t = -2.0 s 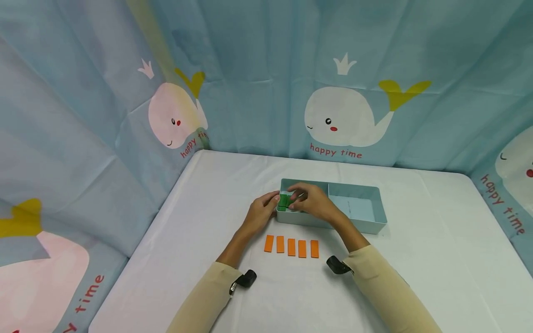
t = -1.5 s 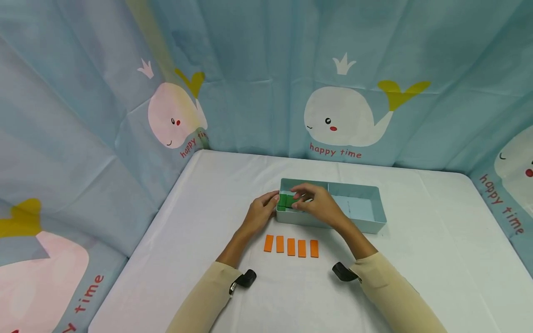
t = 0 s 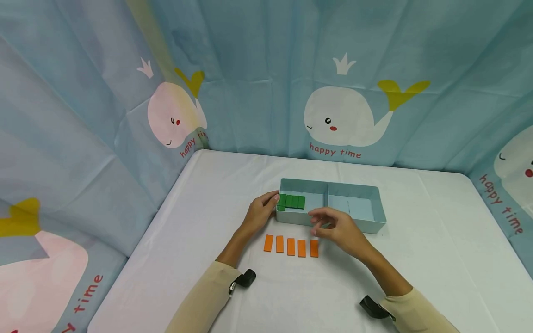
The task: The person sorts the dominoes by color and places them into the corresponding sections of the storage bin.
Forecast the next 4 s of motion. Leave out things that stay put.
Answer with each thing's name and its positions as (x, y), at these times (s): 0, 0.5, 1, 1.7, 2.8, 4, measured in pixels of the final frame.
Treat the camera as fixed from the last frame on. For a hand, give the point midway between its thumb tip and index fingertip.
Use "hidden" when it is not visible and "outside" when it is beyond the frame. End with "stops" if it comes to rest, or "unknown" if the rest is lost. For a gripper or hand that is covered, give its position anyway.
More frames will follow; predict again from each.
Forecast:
orange domino: (314, 249) (314, 249) (314, 249) (314, 249) (316, 246) (329, 229)
right hand: (306, 224) (308, 235) (310, 243) (307, 249) (310, 246) (324, 229)

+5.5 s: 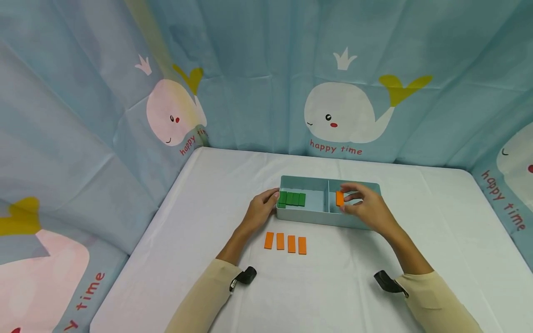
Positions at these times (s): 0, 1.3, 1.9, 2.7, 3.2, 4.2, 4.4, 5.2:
right hand: (338, 196) (328, 197) (328, 196) (334, 194) (333, 197) (333, 208) (331, 211) (318, 228)

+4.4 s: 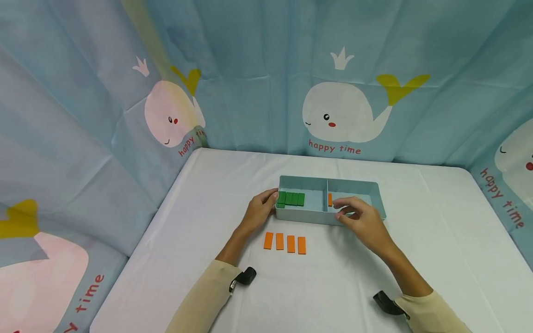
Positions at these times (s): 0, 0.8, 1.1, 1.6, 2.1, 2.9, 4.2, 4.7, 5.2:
orange domino: (301, 245) (301, 245) (301, 245) (301, 245) (301, 245) (302, 246) (323, 227) (333, 215) (340, 207)
right hand: (330, 211) (317, 227) (309, 233) (301, 238) (296, 244) (295, 246) (317, 227) (330, 215) (338, 206)

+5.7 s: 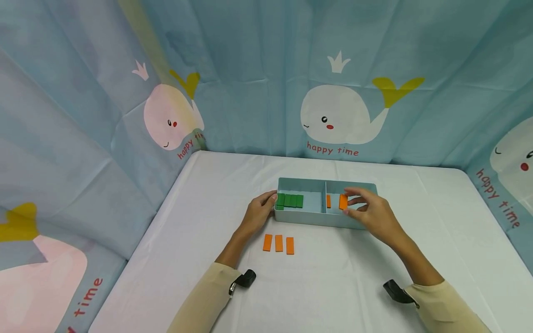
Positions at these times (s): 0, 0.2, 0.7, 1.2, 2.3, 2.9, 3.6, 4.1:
right hand: (341, 202) (341, 199) (336, 198) (333, 200) (334, 199) (334, 199) (335, 198) (328, 206)

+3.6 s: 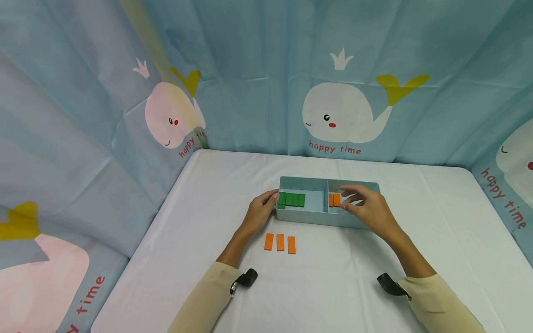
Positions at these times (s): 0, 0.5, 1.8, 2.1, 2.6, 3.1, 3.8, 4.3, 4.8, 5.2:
right hand: (337, 198) (330, 205) (304, 231) (299, 234) (290, 238) (285, 243) (284, 245) (286, 243) (290, 242) (295, 241)

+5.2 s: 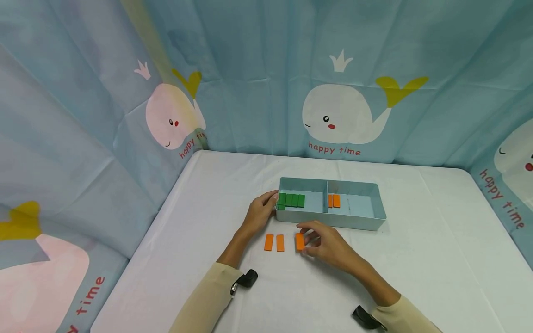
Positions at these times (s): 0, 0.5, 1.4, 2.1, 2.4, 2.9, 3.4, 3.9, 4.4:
orange domino: (300, 241) (308, 236) (330, 221) (344, 206) (346, 201) (346, 197) (344, 199) stops
right hand: (295, 242) (304, 237) (327, 222) (342, 205) (345, 200) (345, 194) (340, 197) stops

